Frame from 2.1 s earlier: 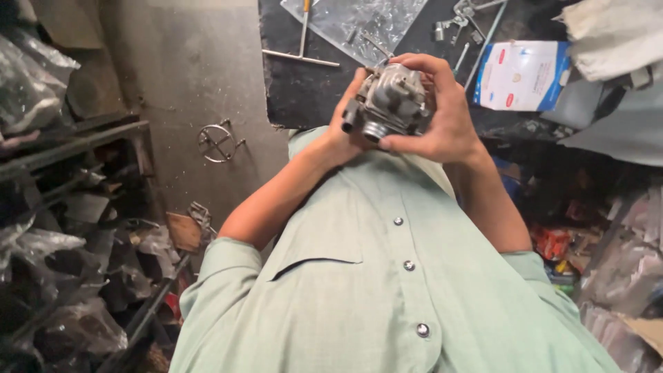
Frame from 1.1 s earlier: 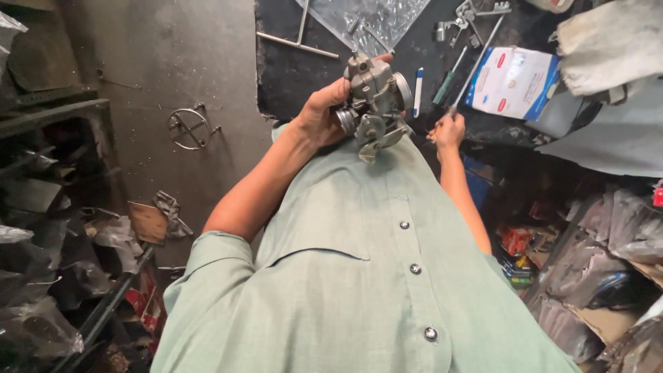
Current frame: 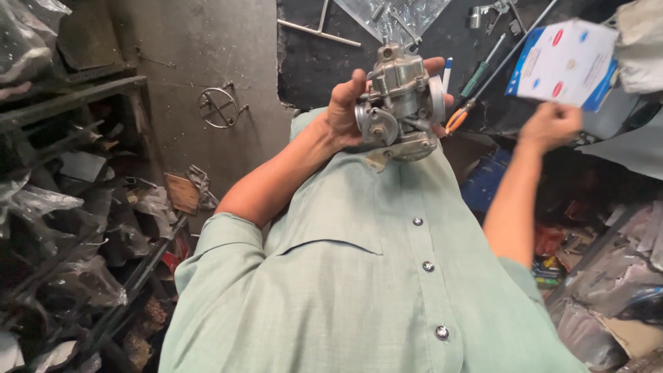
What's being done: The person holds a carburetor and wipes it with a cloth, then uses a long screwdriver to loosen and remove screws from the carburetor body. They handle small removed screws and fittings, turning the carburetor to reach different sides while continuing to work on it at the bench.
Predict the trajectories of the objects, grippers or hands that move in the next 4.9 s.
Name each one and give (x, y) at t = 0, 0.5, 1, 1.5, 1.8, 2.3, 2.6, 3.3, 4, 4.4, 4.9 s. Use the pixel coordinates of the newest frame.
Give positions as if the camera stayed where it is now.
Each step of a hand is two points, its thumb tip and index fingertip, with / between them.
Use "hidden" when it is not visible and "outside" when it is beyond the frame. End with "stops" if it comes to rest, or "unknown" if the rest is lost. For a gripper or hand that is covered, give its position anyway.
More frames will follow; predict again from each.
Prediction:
metal carburetor: (400, 107) (393, 102) (405, 86) (434, 103) (428, 93) (431, 95) (433, 124) (416, 94) (401, 94) (394, 110) (394, 107)
off-white cloth rag: (641, 47) (630, 36) (605, 51) (485, 123) (479, 109) (464, 137) (469, 140) (447, 136) (515, 95) (475, 104) (401, 135)
blue and white cardboard box: (564, 65) (547, 86) stops
left hand: (358, 76)/(441, 65) (350, 93)/(440, 58) (364, 106)/(419, 65) (401, 115)/(431, 68) (409, 65)/(439, 60) (404, 73)/(405, 60) (423, 133)/(418, 93) (388, 51)/(396, 79) (376, 72)/(409, 84) (374, 75)/(424, 80) (375, 97)/(404, 80)
right hand: (548, 101)/(550, 107) (644, 90)/(639, 90) unknown

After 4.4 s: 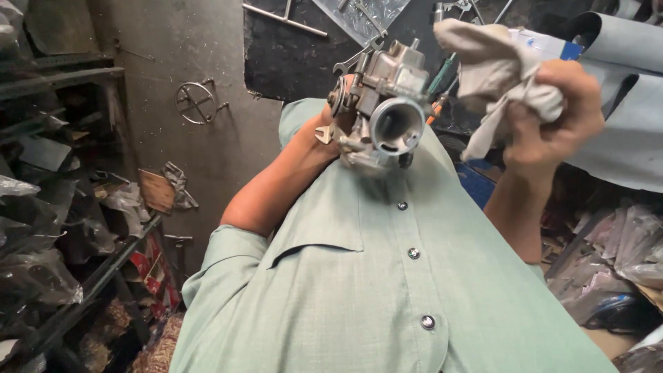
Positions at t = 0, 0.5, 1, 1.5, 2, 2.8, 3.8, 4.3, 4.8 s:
metal carburetor: (381, 106) (381, 103) (378, 99) (385, 125) (397, 122) (397, 110) (395, 109) (413, 94) (418, 56)
off-white cloth rag: (497, 78) (439, 97) (475, 75) (407, 67) (444, 101) (495, 129) (445, 73) (507, 103) (474, 71)
left hand: (362, 69)/(412, 76) (362, 92)/(391, 76) (357, 74)/(396, 74) (378, 86)/(412, 97) (383, 83)/(413, 90) (377, 93)/(402, 72) (373, 59)/(394, 86) (392, 55)/(427, 55) (381, 26)/(424, 33)
right hand: (528, 104)/(550, 72) (434, 139)/(428, 124) (513, 77)/(528, 58) (434, 123)/(427, 115) (443, 120)/(451, 114) (528, 103)/(527, 107) (428, 146)/(433, 134) (523, 125)/(558, 124) (433, 124)/(469, 105)

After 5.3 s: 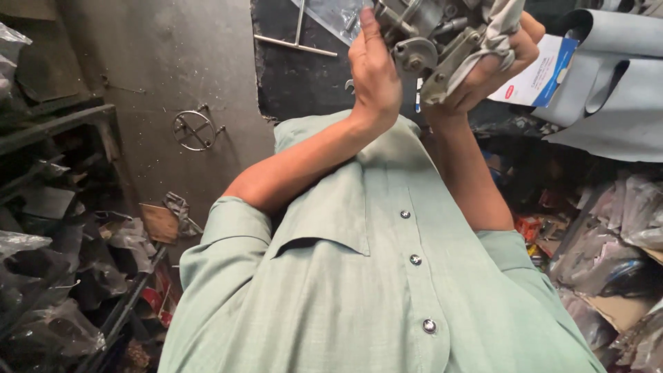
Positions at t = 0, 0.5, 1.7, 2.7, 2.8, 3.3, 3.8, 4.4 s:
metal carburetor: (435, 41) (458, 58) (417, 58) (394, 33) (396, 36) (412, 45) (418, 68) (412, 67)
off-white cloth rag: (497, 39) (533, 50) (432, 132) (426, 75) (423, 79) (471, 103) (492, 78) (562, 14)
left hand: (364, 11)/(406, 32) (398, 49)/(436, 6) (358, 22)/(393, 14) (334, 7)/(377, 6) (338, 8)/(382, 11) (359, 15)/(404, 32) (366, 30)/(430, 40) (398, 39)/(424, 51)
right hand: (479, 68)/(493, 27) (493, 22)/(453, 28) (464, 20)/(419, 26) (402, 104)/(403, 82) (410, 103)/(406, 84) (480, 99)/(484, 87) (516, 63)/(530, 45) (581, 60)/(636, 45)

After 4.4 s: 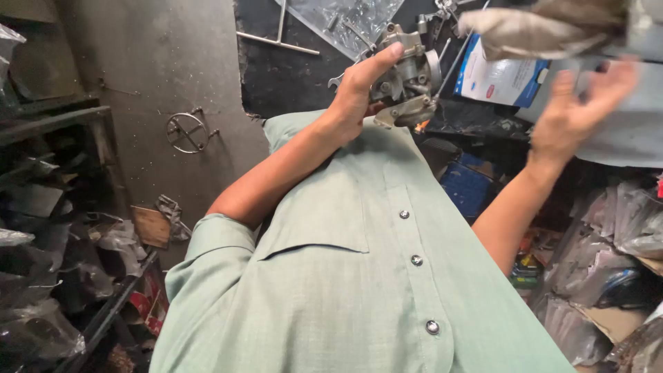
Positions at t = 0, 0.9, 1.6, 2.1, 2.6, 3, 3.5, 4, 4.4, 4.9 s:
metal carburetor: (406, 78) (427, 44) (409, 91) (408, 102) (390, 100) (389, 77) (378, 84) (367, 80) (356, 62) (349, 33)
off-white cloth rag: (549, 31) (559, 1) stops
left hand: (393, 51)/(418, 63) (413, 132)/(365, 28) (404, 117)/(366, 46) (387, 119)/(376, 81) (366, 128)/(348, 53) (376, 119)/(355, 12) (376, 121)/(358, 28) (366, 110)/(348, 35) (364, 88)/(328, 40) (331, 62)/(338, 18)
right hand: (567, 75)/(618, 63) (460, 38)/(439, 16) (458, 92)/(416, 34) (453, 116)/(409, 31) (428, 125)/(397, 42) (416, 112)/(408, 27) (411, 111)/(389, 27) (398, 97)/(372, 32) (399, 58)/(376, 34) (409, 33)/(379, 39)

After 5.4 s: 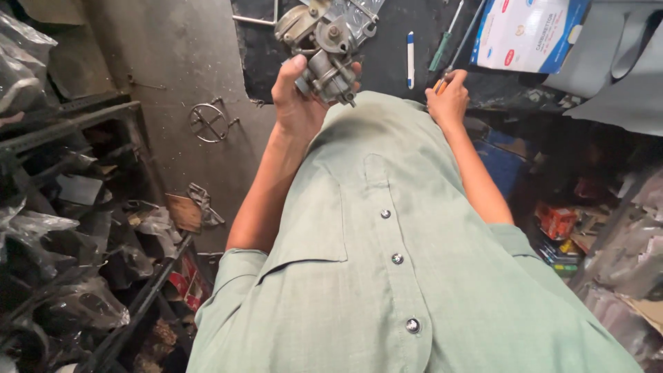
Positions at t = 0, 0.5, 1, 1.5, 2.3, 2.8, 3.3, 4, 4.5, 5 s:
metal carburetor: (321, 50) (318, 34) (326, 25) (324, 39) (333, 41) (347, 42) (340, 56) (318, 3) outside outside
long orange-handled screwdriver: (466, 36) (465, 80) (424, 142) (435, 130) (484, 73) (511, 73) (440, 89) (356, 66) (362, 55) (478, 114)
left hand: (298, 61)/(338, 43) (296, 38)/(331, 27) (297, 27)/(344, 5) (295, 40)/(343, 18) (307, 46)/(355, 25) (326, 56)/(366, 30) (311, 67)/(372, 20) outside outside outside
right hand: (425, 93)/(448, 80) (467, 134)/(459, 130) (468, 198)/(455, 192) (472, 192)/(461, 184) (479, 118)/(466, 118) (487, 112)/(469, 113) (458, 69)/(441, 64) (376, 88)/(363, 94) (373, 101)/(375, 80) (457, 131)/(455, 105)

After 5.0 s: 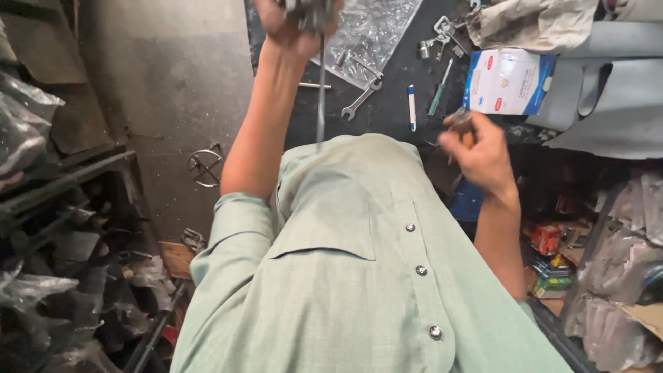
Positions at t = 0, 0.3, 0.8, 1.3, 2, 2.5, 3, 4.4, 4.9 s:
metal carburetor: (309, 12) (338, 100) (350, 124) (355, 130) (363, 124) (311, 97) (326, 104) (327, 100) (322, 70)
long orange-handled screwdriver: (459, 124) (467, 52) (409, 77) (410, 89) (392, 106) (442, 144) (485, 84) (485, 74) (452, 94)
left hand: outside (313, 71)/(364, 67) (330, 101)/(380, 98) (337, 106)/(384, 108) (345, 98)/(391, 98) (284, 85)/(339, 75) (287, 99)/(346, 66) (300, 94)/(348, 66) (300, 73)/(322, 51)
right hand: (443, 142)/(439, 121) (456, 42)/(464, 37) (443, 25)/(425, 13) (444, 35)/(425, 28) (392, 91)/(385, 84) (473, 120)/(464, 116) (449, 125)/(450, 117) (445, 124)/(445, 116) (461, 154)/(463, 117)

